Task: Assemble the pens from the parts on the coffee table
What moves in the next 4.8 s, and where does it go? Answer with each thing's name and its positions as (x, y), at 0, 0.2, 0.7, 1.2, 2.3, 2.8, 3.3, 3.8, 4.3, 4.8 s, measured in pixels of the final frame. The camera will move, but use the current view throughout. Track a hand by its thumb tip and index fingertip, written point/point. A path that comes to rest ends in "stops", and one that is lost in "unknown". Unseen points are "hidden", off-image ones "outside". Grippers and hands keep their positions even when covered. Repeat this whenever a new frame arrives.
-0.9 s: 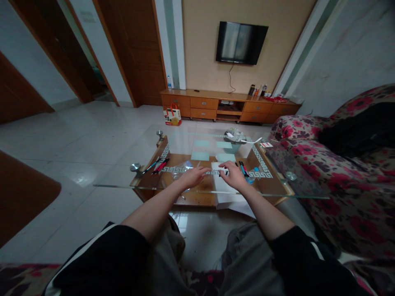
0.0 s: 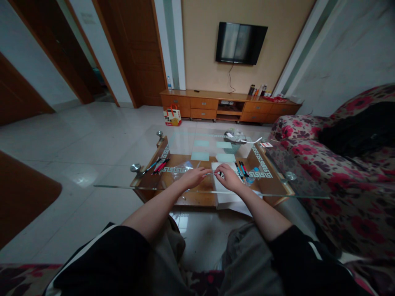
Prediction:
right hand: (217, 174)/(215, 174) (217, 174)/(216, 174) (216, 173)/(216, 173) (217, 173)/(217, 173) (231, 175)/(229, 175) (230, 176)/(229, 175) (234, 174)/(230, 170) (220, 172)/(218, 170) (227, 172)/(227, 173) (232, 178)/(232, 179)

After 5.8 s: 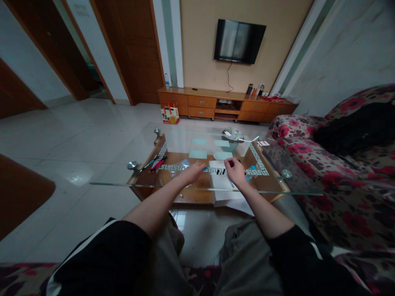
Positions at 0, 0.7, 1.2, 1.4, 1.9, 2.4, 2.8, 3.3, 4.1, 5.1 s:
blue pen barrel: (205, 169) (206, 163) (207, 159) (205, 165) (204, 173) stops
left hand: (202, 171)/(207, 169) (215, 166)/(220, 168) (207, 162)/(210, 159) (205, 166)/(206, 165) (205, 169)/(206, 165) (208, 169)/(207, 167) (205, 168)/(204, 167) (200, 168)/(198, 165) (204, 171)/(203, 167) (207, 175)/(204, 168)
right hand: (226, 162)/(225, 163) (220, 170)/(219, 168) (233, 164)/(231, 161) (236, 170)/(232, 165) (235, 169)/(230, 165) (232, 172)/(227, 170) (232, 175)/(227, 170) (236, 168)/(233, 166) (230, 172)/(228, 170) (230, 175)/(229, 173)

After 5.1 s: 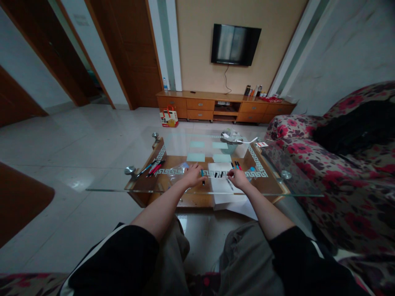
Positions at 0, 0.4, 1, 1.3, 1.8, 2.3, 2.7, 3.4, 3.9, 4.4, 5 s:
blue pen barrel: (203, 177) (204, 175) (206, 167) (211, 173) (212, 174) (212, 173) (210, 171) (208, 168) (208, 168) (210, 174) (212, 172)
left hand: (206, 178)/(203, 171) (206, 179)/(205, 171) (208, 172)/(205, 172) (211, 176)/(209, 177) (212, 177)/(211, 178) (212, 177)/(212, 177) (211, 175)/(211, 175) (210, 172)/(210, 174) (210, 173)/(211, 173) (211, 177)/(211, 177) (212, 176)/(214, 176)
right hand: (229, 177)/(228, 176) (230, 178)/(228, 177) (227, 166)/(226, 164) (222, 167)/(221, 167) (219, 170)/(217, 169) (218, 170)/(215, 169) (231, 167)/(228, 165) (227, 178)/(226, 178) (227, 179)/(226, 179) (227, 174)/(225, 176) (225, 166)/(225, 166)

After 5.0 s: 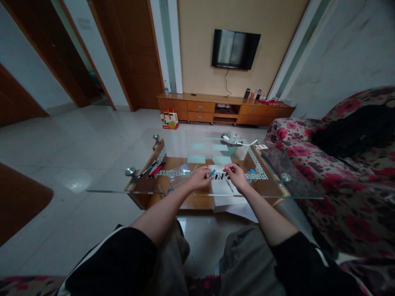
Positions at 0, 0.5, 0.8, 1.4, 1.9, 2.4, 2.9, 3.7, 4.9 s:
right hand: (225, 168)/(226, 168) (224, 167)/(224, 167) (230, 163)/(230, 166) (225, 165)/(225, 165) (223, 167)/(222, 171) (221, 169)/(222, 172) (220, 169)/(222, 172) (219, 170)/(220, 174) (230, 172)/(228, 170)

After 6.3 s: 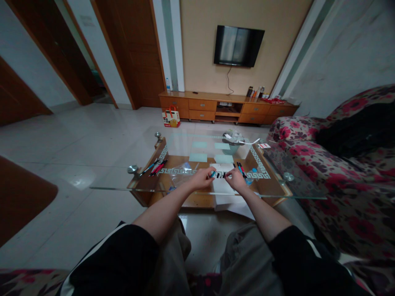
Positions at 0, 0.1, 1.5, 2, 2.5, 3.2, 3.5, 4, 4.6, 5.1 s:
right hand: (226, 177)/(226, 176) (226, 177)/(225, 176) (231, 175)/(230, 175) (230, 177)/(230, 178) (231, 172)/(230, 173) (229, 168)/(228, 165) (227, 166)/(226, 166) (226, 167)/(225, 166) stops

